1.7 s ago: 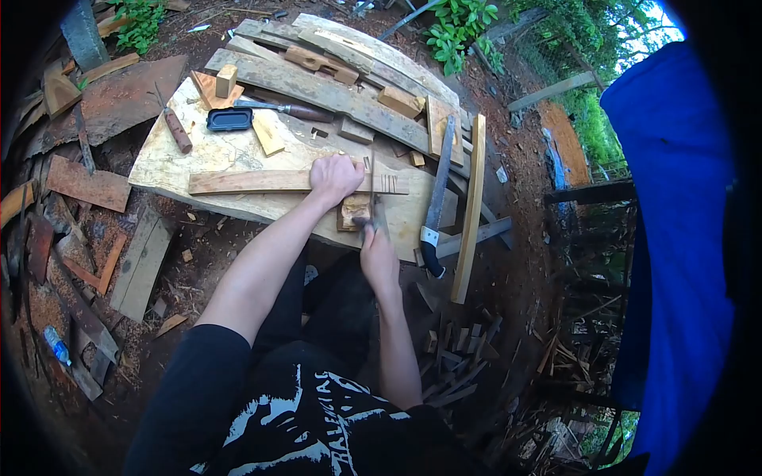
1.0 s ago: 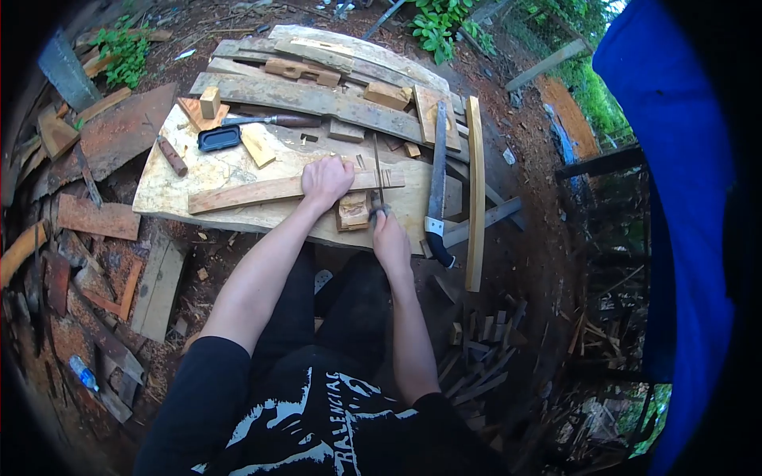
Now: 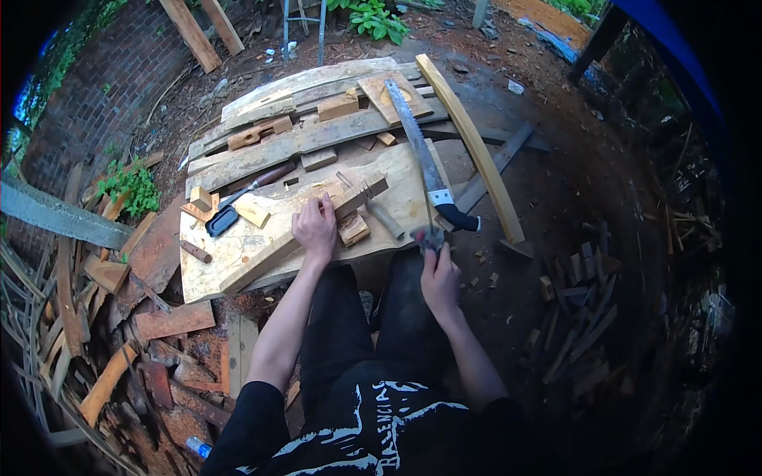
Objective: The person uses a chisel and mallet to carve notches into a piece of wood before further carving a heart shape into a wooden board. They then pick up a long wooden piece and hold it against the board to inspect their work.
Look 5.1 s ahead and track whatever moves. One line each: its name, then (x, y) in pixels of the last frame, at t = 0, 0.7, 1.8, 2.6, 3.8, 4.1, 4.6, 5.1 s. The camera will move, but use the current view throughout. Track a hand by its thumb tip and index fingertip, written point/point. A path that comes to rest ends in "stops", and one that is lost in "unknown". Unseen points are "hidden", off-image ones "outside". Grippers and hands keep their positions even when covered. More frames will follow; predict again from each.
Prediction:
long notched wooden stick: (305, 233) (305, 236) (282, 215) (263, 262) (233, 267) (236, 257) (235, 254) (226, 255)
file with cloth-wrapped handle: (429, 236) (385, 227) (398, 183) (394, 189) stops
hand saw with black handle: (425, 161) (425, 161) (425, 161) (443, 130) (445, 160) stops
wooden board with carved heart: (395, 98) (395, 98) (395, 98) (395, 98) (391, 88) (390, 98) (320, 150) (259, 227)
left hand: (327, 196)/(322, 208) (332, 203)/(326, 212) (281, 252)/(272, 267) (247, 295)/(246, 303) (226, 274)/(216, 263) (228, 265)/(216, 254) (222, 268)/(212, 256) (220, 259)/(208, 252)
right hand: (426, 251)/(433, 247) (393, 241)/(400, 241) (398, 178)/(408, 184) (441, 157)/(459, 133) (383, 98)/(404, 97) (399, 91)/(404, 118) (358, 165)/(342, 166) (289, 252)/(272, 238)

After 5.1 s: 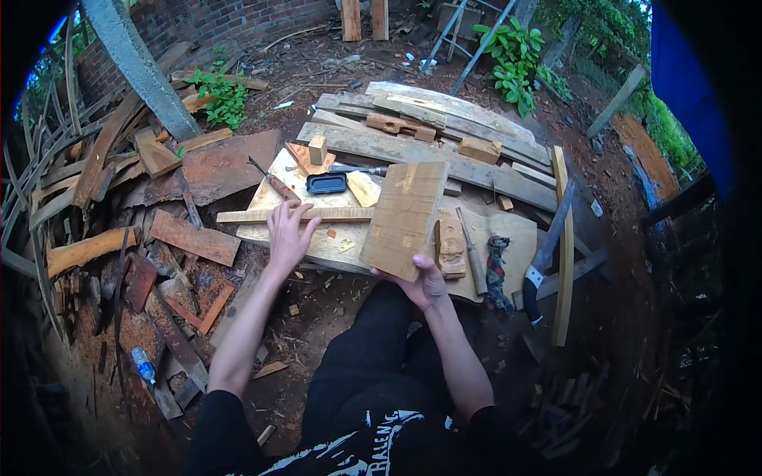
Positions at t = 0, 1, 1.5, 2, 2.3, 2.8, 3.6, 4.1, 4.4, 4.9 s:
wooden board with carved heart: (405, 220) (401, 273) (414, 269) stops
large chisel with dark wooden handle: (371, 170) (371, 170) (371, 170) (371, 170) (384, 172) (383, 173) (384, 219) (372, 276) (363, 282) (378, 275)
carved wooden block with holes: (450, 248) (450, 248) (450, 248) (450, 248) (450, 248) (450, 248) (450, 248) (472, 254) (463, 323) (457, 319)
left hand: (317, 220)/(307, 205) (373, 288)/(367, 271) (390, 287)/(378, 267) (374, 189)/(372, 181) (389, 176)/(389, 167) (387, 177)/(391, 172) (397, 230)/(381, 197) (383, 284)/(365, 263) (377, 289)/(359, 271) (392, 278)/(366, 259)
right hand: (415, 259)/(392, 234) (429, 272)/(436, 253) (444, 265)/(457, 242) (433, 263)/(451, 239) (426, 264)/(443, 245) (434, 263)/(443, 245) (447, 251)/(475, 233) (465, 273)/(499, 253) (466, 332)/(460, 316) (465, 325)/(452, 309)

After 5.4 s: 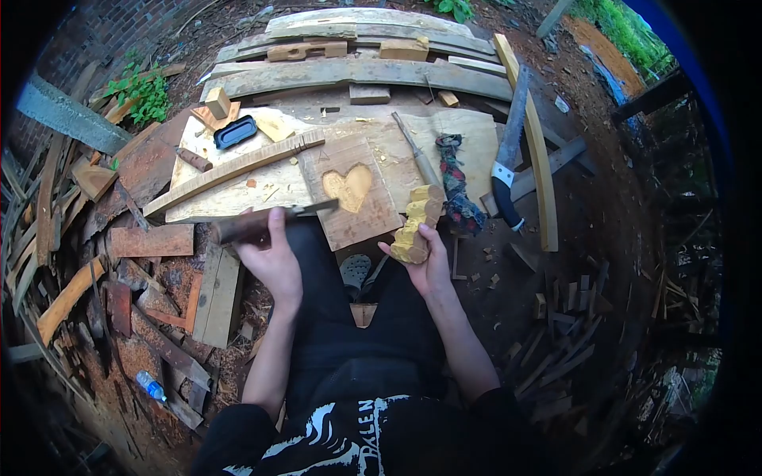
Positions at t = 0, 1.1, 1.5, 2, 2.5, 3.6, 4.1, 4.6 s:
wooden board with carved heart: (349, 190) (360, 179) stops
large chisel with dark wooden handle: (274, 219) (314, 197) (338, 192) (356, 206) hidden (350, 210) (316, 230) (197, 255)
carved wooden block with holes: (418, 224) (407, 227) (420, 229) (498, 154) (388, 275) (442, 127) (476, 132) (476, 132)
left hand: (274, 212)/(246, 210) (324, 194)/(298, 182) (354, 191)/(328, 176) (377, 208)/(363, 191) (390, 251)/(393, 211) (375, 210)/(356, 194) (337, 232)/(308, 215) (204, 240)/(192, 241)
right hand: (423, 226)/(411, 214) (401, 233)/(403, 219) (417, 232)/(412, 222) (448, 196)/(511, 138) (390, 294)/(432, 205) (432, 137)/(456, 115) (290, 143)/(284, 105) (275, 154)/(288, 138)

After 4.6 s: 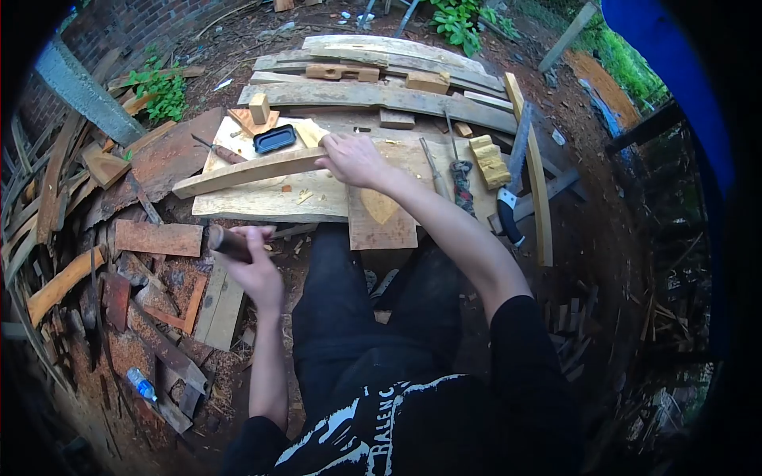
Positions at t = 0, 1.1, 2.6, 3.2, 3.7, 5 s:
long notched wooden stick: (269, 167) (501, 171) (477, 214) (468, 213) (469, 208) (518, 148)
wooden board with carved heart: (381, 202) (385, 195) (395, 185) stops
large chisel with dark wooden handle: (244, 243) (369, 237) (396, 158) (400, 154) (400, 148) (400, 159)
left hand: (257, 228)/(242, 228) (373, 247)/(371, 225) (412, 143)/(400, 139) (412, 140)/(406, 135) (409, 138)/(407, 134) (421, 150)/(407, 150)
right hand: (321, 161)/(332, 149) (484, 218)/(497, 211) (481, 256)/(487, 252) (475, 257)/(481, 253) (475, 253)/(480, 248) (507, 202)/(522, 184)

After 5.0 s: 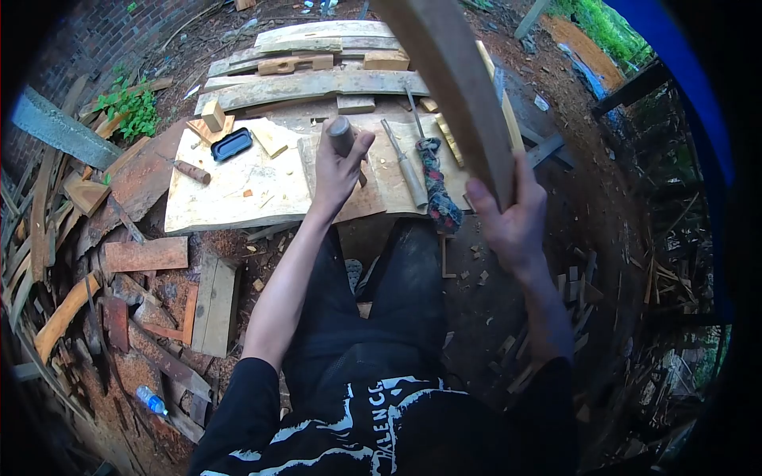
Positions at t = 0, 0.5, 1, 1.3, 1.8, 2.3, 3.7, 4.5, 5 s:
long notched wooden stick: (474, 119) (384, 154) (409, 146) (402, 180) (392, 185) (415, 175) (388, 197) (413, 188) (439, 181)
large chisel with dark wooden handle: (348, 149) (344, 167) (334, 170) (318, 182) (315, 183) (320, 181) hidden (318, 185) (323, 146)
left hand: (368, 135)/(355, 138) (370, 153)/(352, 138) (361, 162)/(344, 156) (336, 174)/(320, 167) (322, 170)/(306, 166) (330, 169)/(314, 166) (358, 180)/(353, 172) (330, 179)/(312, 166) (330, 120)/(321, 128)
right hand: (460, 185)/(480, 161) (430, 204)/(455, 168) (427, 204)/(443, 185) (404, 203)/(409, 206) (388, 193)/(390, 200) (414, 191)/(415, 198) (439, 255)/(463, 217) (404, 203)/(413, 203) (432, 207)/(439, 206)

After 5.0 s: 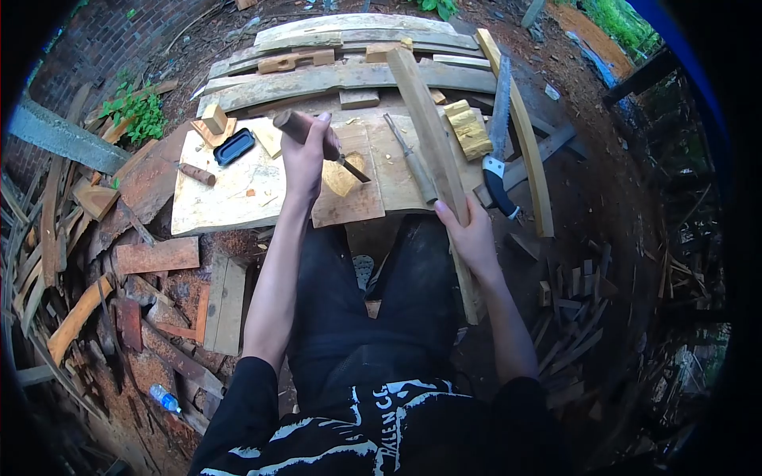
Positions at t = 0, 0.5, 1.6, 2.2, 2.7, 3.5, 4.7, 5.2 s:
long notched wooden stick: (445, 176) (443, 168) (393, 110) (392, 120) (424, 126) (489, 146) (495, 152) (492, 127)
large chisel with dark wooden handle: (321, 144) (330, 134) (331, 130) (339, 131) (357, 126) (390, 126) (373, 122) (372, 123)
left hand: (327, 117)/(319, 126) (343, 107)/(334, 118) (337, 99)/(332, 108) (350, 102)/(348, 103) (374, 90)/(375, 96) (418, 107)/(413, 113) (400, 86)/(385, 81) (400, 88)/(385, 81)
right hand: (438, 204)/(446, 202) (440, 201)/(449, 200) (396, 138)/(428, 125) (395, 157)/(426, 139) (430, 154)/(457, 152) (496, 153)/(494, 166) (505, 183)/(496, 200) (508, 167)/(496, 182)

